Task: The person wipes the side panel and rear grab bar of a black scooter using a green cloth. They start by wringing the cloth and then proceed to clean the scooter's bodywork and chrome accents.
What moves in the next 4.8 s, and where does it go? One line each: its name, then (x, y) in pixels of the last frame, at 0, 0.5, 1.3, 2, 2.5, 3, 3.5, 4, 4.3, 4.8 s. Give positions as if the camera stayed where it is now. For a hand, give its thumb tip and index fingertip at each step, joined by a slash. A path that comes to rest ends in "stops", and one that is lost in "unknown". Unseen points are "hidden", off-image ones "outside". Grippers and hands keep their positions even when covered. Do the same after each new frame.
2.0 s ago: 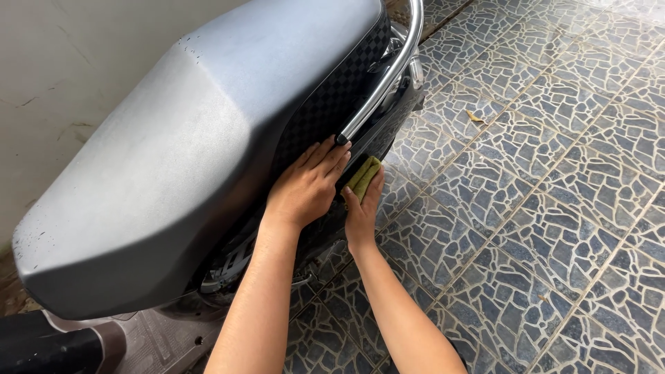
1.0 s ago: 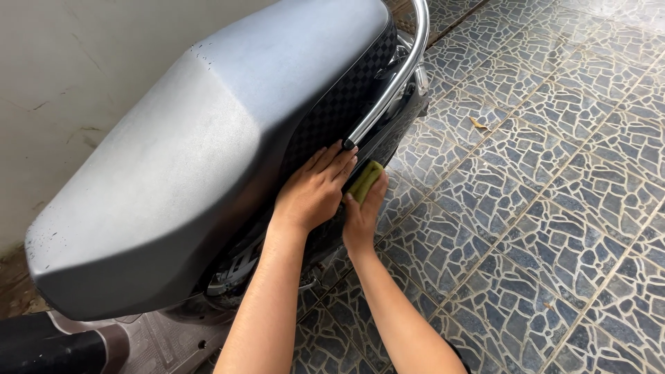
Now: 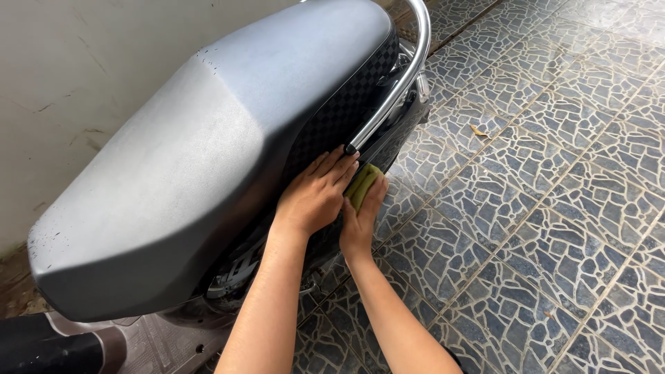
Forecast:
right hand: (348, 194)/(385, 174) (337, 206)/(369, 178) (354, 201)/(385, 182) (348, 201)/(381, 174) (350, 202)/(384, 178) (347, 198)/(383, 175) (343, 204)/(376, 174) (343, 203)/(372, 171) (343, 203)/(374, 175) (348, 203)/(381, 178)

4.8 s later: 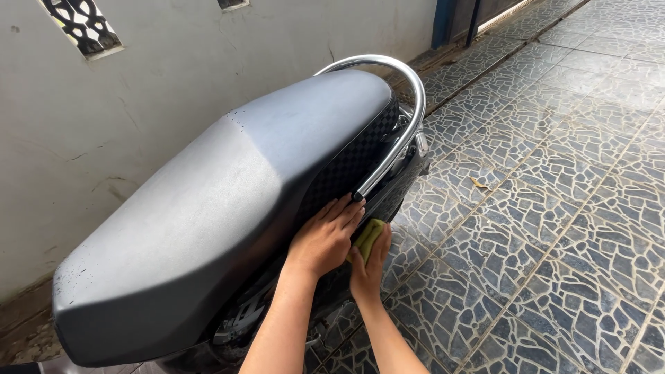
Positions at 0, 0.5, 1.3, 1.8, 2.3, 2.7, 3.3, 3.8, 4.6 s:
right hand: (356, 246)/(387, 222) (361, 241)/(392, 220) (359, 246)/(384, 218) (361, 247)/(392, 214) (359, 244)/(392, 215) (361, 245)/(398, 224) (360, 244)/(391, 213) (359, 247)/(390, 212) (368, 241)/(398, 221)

